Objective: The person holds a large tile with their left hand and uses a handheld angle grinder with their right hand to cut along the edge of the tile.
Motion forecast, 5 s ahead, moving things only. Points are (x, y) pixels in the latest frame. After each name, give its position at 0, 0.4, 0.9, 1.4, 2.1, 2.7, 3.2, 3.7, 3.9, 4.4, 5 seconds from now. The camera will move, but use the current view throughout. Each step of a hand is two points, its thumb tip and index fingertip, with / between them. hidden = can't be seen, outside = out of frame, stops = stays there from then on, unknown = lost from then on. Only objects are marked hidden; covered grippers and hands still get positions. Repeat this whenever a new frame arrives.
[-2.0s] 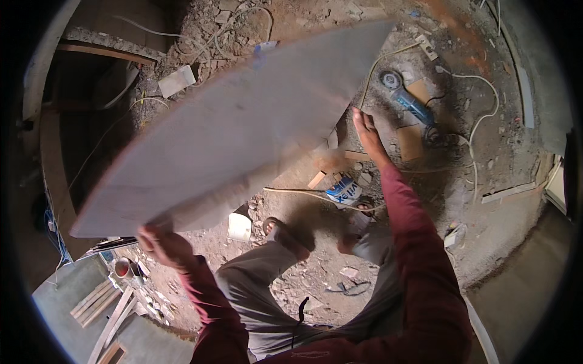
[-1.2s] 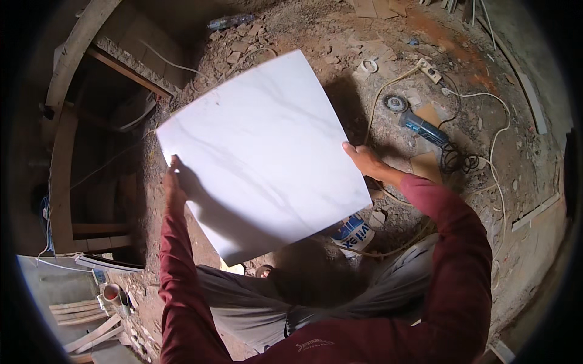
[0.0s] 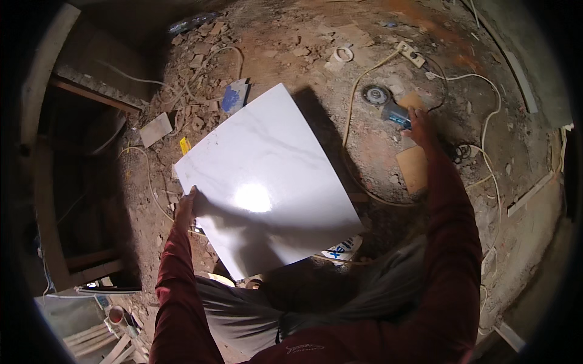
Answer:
large white marble-pattern tile: (266, 182) (263, 183) (265, 181) (269, 178) (272, 174) (272, 174) (272, 174) (272, 174) (272, 174) (272, 174) (279, 178)
blue corded angle grinder: (395, 113) (393, 114) (391, 113) (392, 117) (240, 124) (320, 144) (323, 143) (335, 139) (337, 131) (318, 180) (511, 141)
left hand: (191, 186)/(199, 191) (198, 190)/(196, 195) (196, 182)/(197, 190) (201, 187)/(202, 189) (262, 196)/(273, 145) (339, 228)/(318, 178) (360, 225)/(341, 176) (361, 210)/(333, 173) (365, 209)/(334, 170) (324, 271)/(356, 220) (220, 211)/(221, 221)
right hand: (407, 130)/(410, 108) (408, 131)/(409, 109) (403, 131)/(407, 113) (396, 131)/(406, 118) (268, 114)/(251, 144) (330, 125)/(320, 116) (343, 97)/(330, 94) (352, 95)/(342, 99) (355, 81)/(343, 95) (382, 200)/(299, 174) (531, 143)/(504, 113)

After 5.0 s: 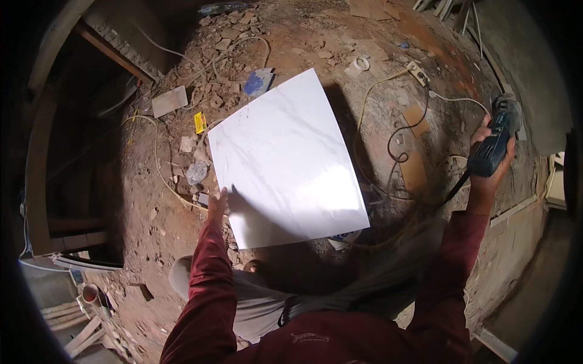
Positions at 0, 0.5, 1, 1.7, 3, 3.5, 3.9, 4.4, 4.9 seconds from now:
large white marble-pattern tile: (285, 166) (283, 164) (273, 163) (277, 164) (265, 171) stops
blue corded angle grinder: (496, 136) (472, 133) (515, 185) (455, 110) (308, 92) (306, 92) stops
left hand: (226, 188)/(223, 200) (234, 189)/(224, 200) (212, 188)/(209, 192) (218, 188)/(210, 186) (216, 196)/(208, 199) (215, 192)/(208, 195) (216, 194)/(205, 198) (215, 194)/(210, 200) (217, 193)/(211, 198)
right hand: (511, 139)/(490, 118) (460, 149)/(469, 140) (509, 206)/(526, 187) (451, 138)/(464, 119) (306, 111)/(323, 95) (303, 108)/(319, 94) stops

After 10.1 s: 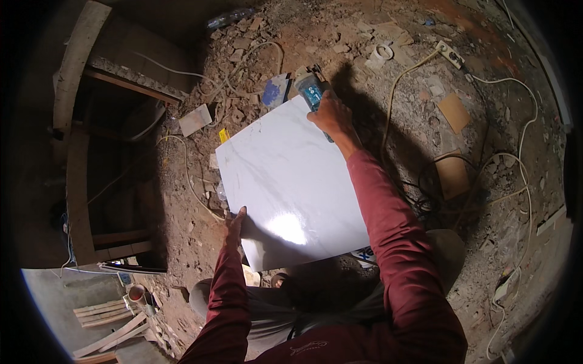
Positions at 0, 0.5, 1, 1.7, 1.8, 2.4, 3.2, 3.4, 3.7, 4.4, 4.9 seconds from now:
blue corded angle grinder: (312, 95) (313, 96) (313, 96) (317, 104) (317, 103) (317, 103) (319, 106) (319, 107) (321, 108) stops

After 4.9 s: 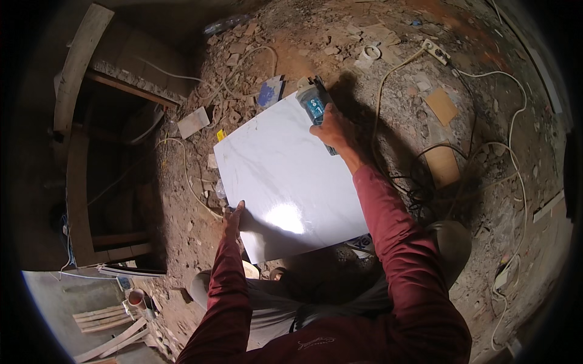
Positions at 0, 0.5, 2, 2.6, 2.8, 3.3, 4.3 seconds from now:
blue corded angle grinder: (314, 108) (316, 111) (321, 119) (322, 123) (324, 127) (314, 106) (315, 104)
right hand: (316, 129)/(331, 110) (318, 133)/(333, 112) (322, 141)/(337, 121) (326, 145)/(340, 127) (325, 148)/(342, 125) (313, 126)/(330, 105) (314, 124)/(331, 103)

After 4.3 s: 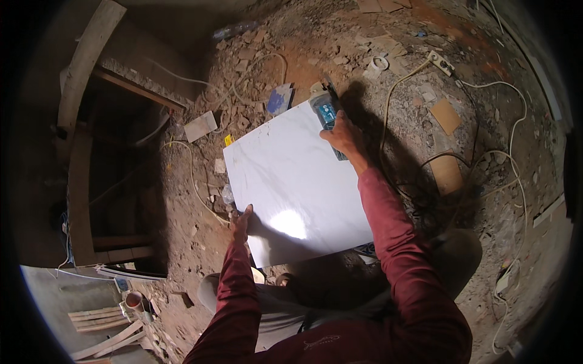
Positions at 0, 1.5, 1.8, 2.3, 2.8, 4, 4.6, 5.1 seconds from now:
blue corded angle grinder: (326, 113) (332, 124) (333, 126) (335, 130) (337, 134) (341, 144) (344, 148) (341, 142)
right hand: (326, 132)/(342, 112) (332, 143)/(346, 126) (332, 146)/(348, 126) (333, 152)/(351, 130) (335, 155)/(353, 133) (339, 165)/(359, 142) (342, 170)/(359, 150) (339, 166)/(359, 144)

